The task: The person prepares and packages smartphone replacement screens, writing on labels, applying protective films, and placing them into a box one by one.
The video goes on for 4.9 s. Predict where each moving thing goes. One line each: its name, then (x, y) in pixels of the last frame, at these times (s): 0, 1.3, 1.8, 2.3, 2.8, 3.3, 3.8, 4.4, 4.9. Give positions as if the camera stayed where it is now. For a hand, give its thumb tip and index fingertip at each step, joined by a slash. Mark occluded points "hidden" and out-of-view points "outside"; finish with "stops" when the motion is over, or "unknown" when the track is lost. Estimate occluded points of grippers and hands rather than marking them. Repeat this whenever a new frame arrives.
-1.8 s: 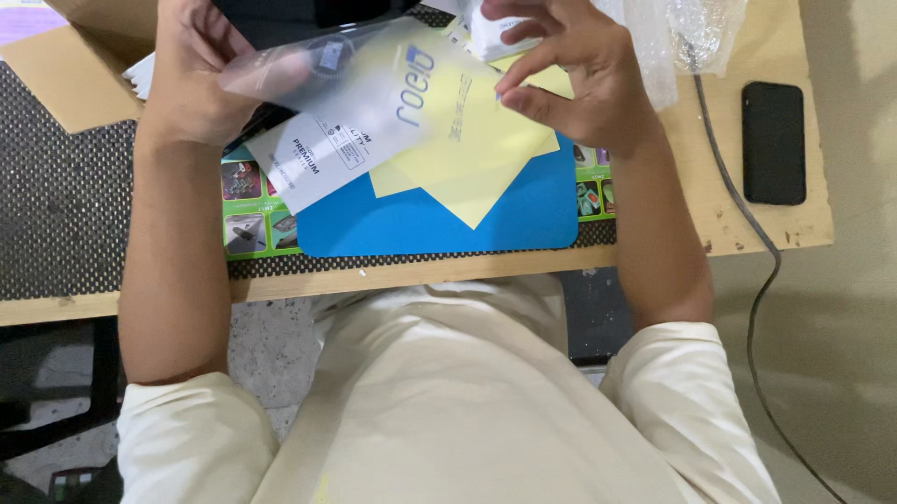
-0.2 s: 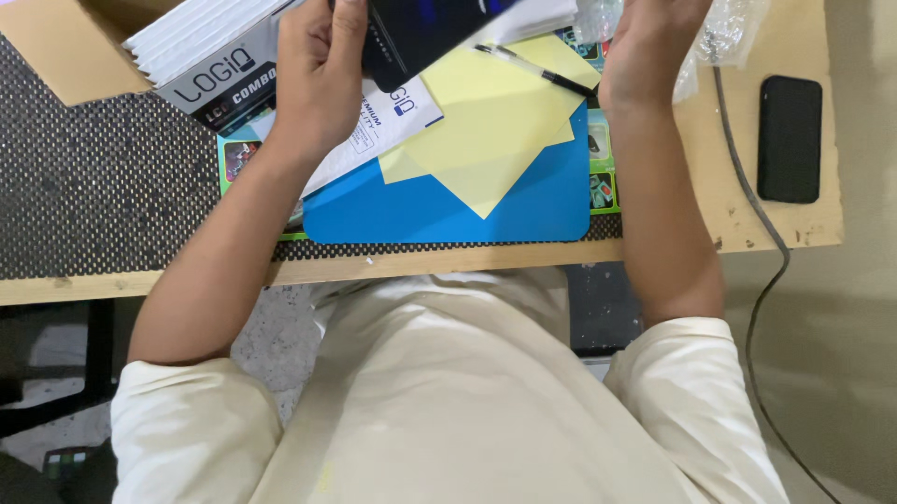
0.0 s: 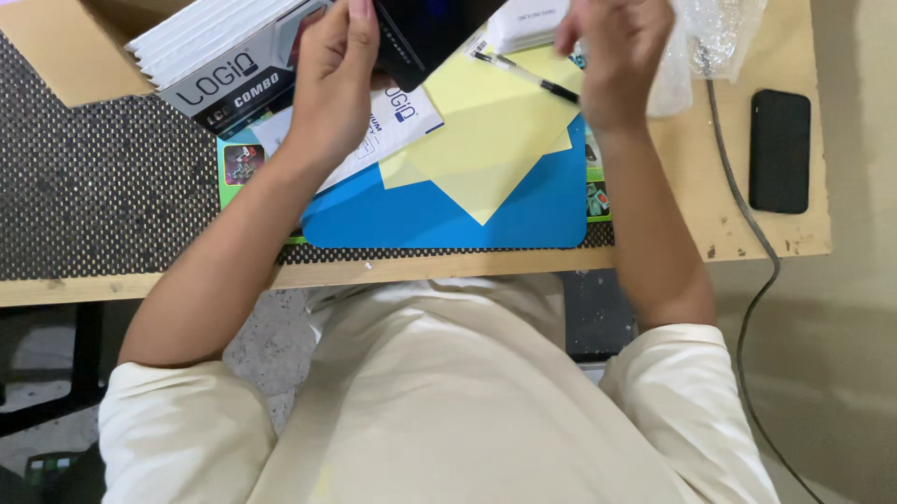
phone replacement screen with orange flex cable: (428, 25) (503, 74) (386, 27) (373, 33) (380, 34) (382, 31) (396, 25) (463, 37) (424, 57)
small white barcode label: hidden hidden hidden hidden hidden (457, 45) (471, 30) (462, 26) (431, 59)
left hand: (363, 22)/(403, 21) (436, 90)/(462, 61) (331, 8)/outside (317, 14)/(325, 19) (323, 18)/(331, 11) (326, 18)/outside (349, 19)/outside (430, 83)/(440, 49) (433, 63)/(412, 47)
right hand: outside/(571, 46) (602, 50)/outside (470, 49)/(465, 59) (444, 63)/(446, 52) (445, 65)/(446, 57) (445, 70)/(456, 31) (461, 46)/(484, 29) (473, 27)/(506, 47) (461, 61)/(456, 32)

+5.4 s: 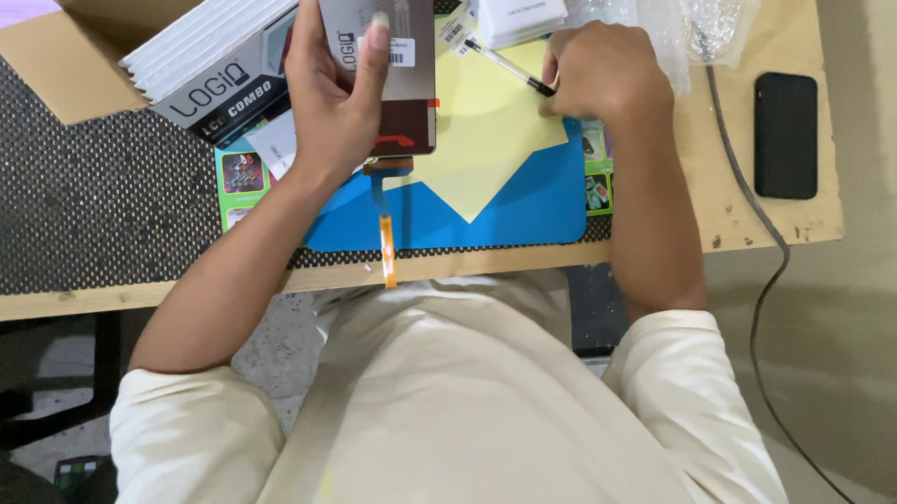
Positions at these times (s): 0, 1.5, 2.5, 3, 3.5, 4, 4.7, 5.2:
phone replacement screen with orange flex cable: (385, 59) (392, 84) (385, 86) (384, 87) (415, 74) (475, 74) outside outside
white LOGIQ packaging sleeve: (280, 143) (280, 143) (280, 143) (280, 143) (280, 143) (280, 143) (393, 161) (390, 57)
black and clear pen: (513, 69) (538, 105) (535, 104) (535, 108) (512, 102) stops
small white barcode label: (394, 52) (410, 71) (405, 72) (405, 73) (418, 61) (479, 80) hidden hidden
left hand: (380, 43)/outside (400, 98)/(377, 72) (395, 98)/(371, 70) (391, 100)/(371, 78) (394, 65)/outside (439, 93)/(431, 75) (442, 211)/(383, 101) (447, 95)/outside
right hand: (546, 116)/(555, 91) (461, 50)/(492, 91) (463, 46)/(488, 84) (462, 51)/(489, 94) (503, 150)/(526, 121) (512, 16)/(515, 39) outside outside

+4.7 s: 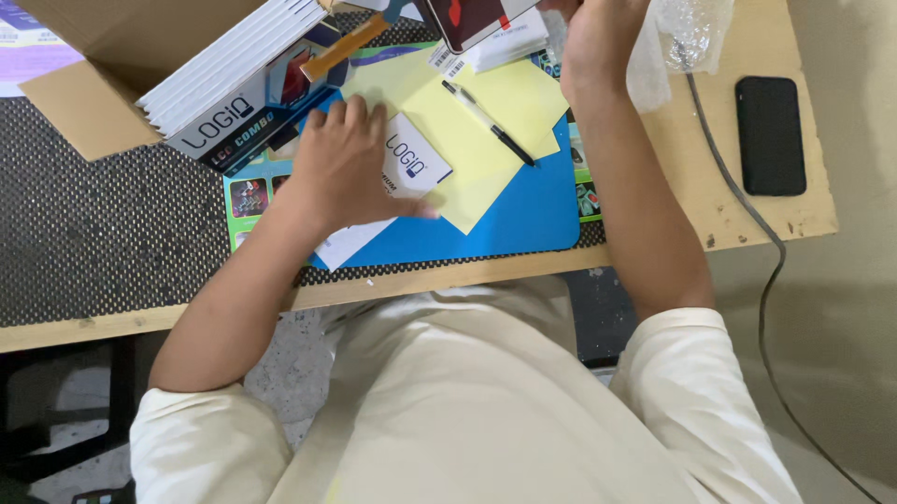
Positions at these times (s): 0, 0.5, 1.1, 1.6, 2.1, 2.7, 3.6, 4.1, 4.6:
phone replacement screen with orange flex cable: (476, 14) (466, 22) (458, 24) hidden hidden hidden hidden hidden hidden
phone replacement screen with orange flex cable: hidden hidden hidden hidden hidden hidden (444, 27) (490, 15) (435, 67)
white LOGIQ packaging sleeve: (385, 182) (375, 89) (371, 84) (377, 73) (492, 19) (492, 11) hidden hidden hidden
white LOGIQ packaging sleeve: hidden hidden hidden hidden hidden (272, 27) (388, 82) (382, 91) (351, 124)
stack of white packaged screens: (227, 62) (227, 62) (227, 62) (227, 62) (247, 30) (191, 49) (203, 55) stops
left hand: (437, 227)/(377, 127) (435, 119)/(361, 20) (432, 113)/(353, 19) (362, 71)/(338, 11) (164, 21)/outside (297, 49)/(251, 51) (399, 70)/(389, 31) (440, 149)/(370, 50) (400, 101)/(409, 92)
right hand: outside outside outside (437, 68)/(431, 32) (500, 18)/outside outside (451, 66)/(451, 44) outside (441, 91)/(429, 58)

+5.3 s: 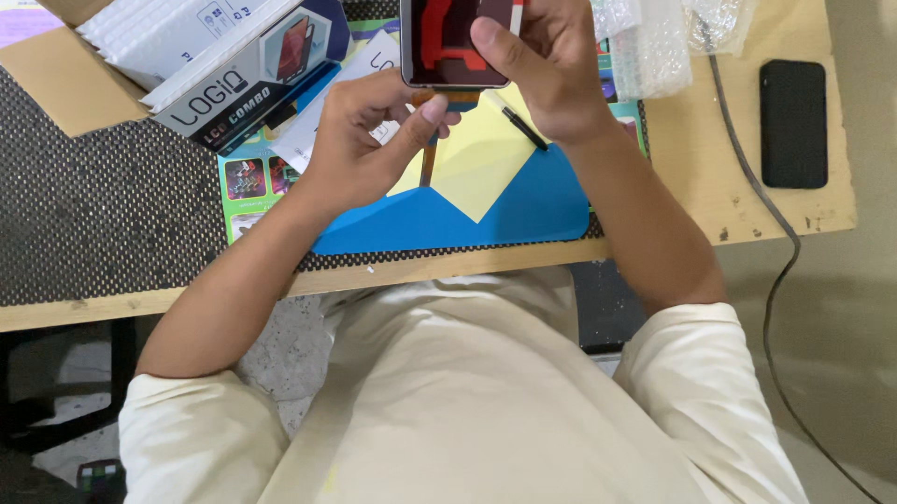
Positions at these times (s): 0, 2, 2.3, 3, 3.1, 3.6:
phone replacement screen with orange flex cable: (460, 31) hidden hidden (459, 53) (456, 52) (425, 79)
left hand: (439, 114)/(459, 110) (474, 157)/(482, 145) (465, 173)/(464, 145) (453, 125)/(441, 114) (440, 99)/(440, 86) (406, 89)/(407, 77)

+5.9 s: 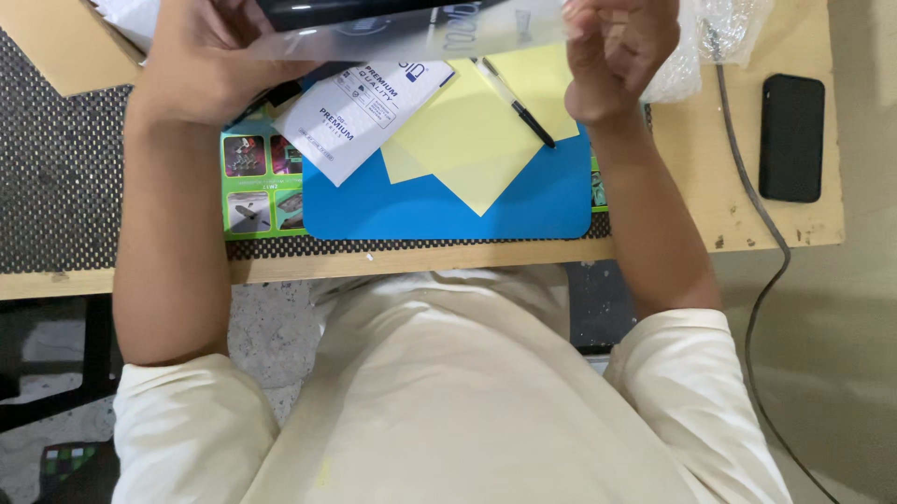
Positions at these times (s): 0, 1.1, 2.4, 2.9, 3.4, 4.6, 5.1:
phone replacement screen with orange flex cable: (378, 10) (333, 7) (434, 69) (425, 35) (405, 27) (454, 32) (431, 55)
clear printed protective film: (413, 34) (325, 86) (404, 35) hidden hidden hidden hidden
left hand: (329, 57)/outside (241, 70)/outside (314, 37)/(315, 38) outside/(328, 39) (339, 16)/(376, 4) (396, 39)/(438, 42) (399, 49)/outside
right hand: (588, 26)/(576, 27) (463, 104)/(468, 98) unknown

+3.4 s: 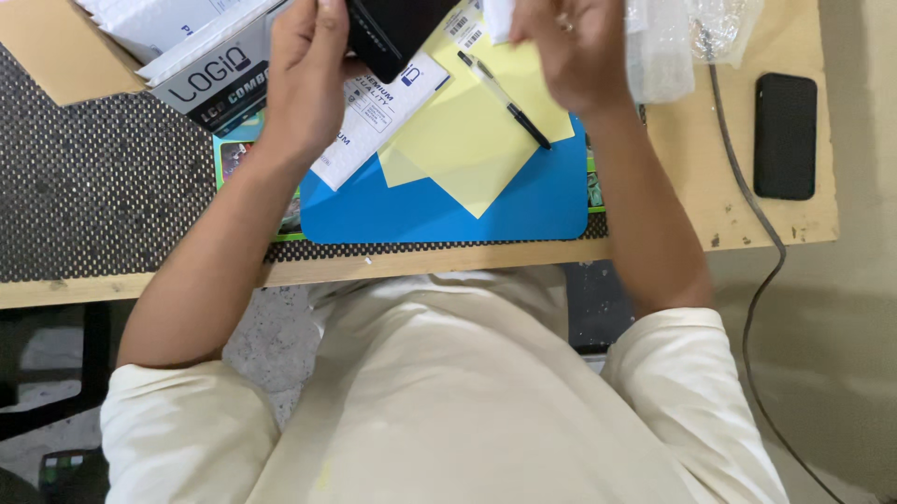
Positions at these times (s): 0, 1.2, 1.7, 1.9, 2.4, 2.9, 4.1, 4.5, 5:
phone replacement screen with orange flex cable: (399, 25) (449, 29) (427, 53) (392, 40) (398, 44) (404, 48) (425, 29) (442, 41) (430, 50)
small white barcode label: hidden hidden hidden hidden (471, 28) (470, 35) hidden (455, 18) (437, 35)
left hand: (333, 15)/(370, 3) (390, 38)/(433, 40) (394, 48)/outside (362, 25)/outside (372, 29)/outside (375, 36)/(383, 1) (406, 55)/outside (430, 69)/(434, 29) (430, 60)/(422, 37)

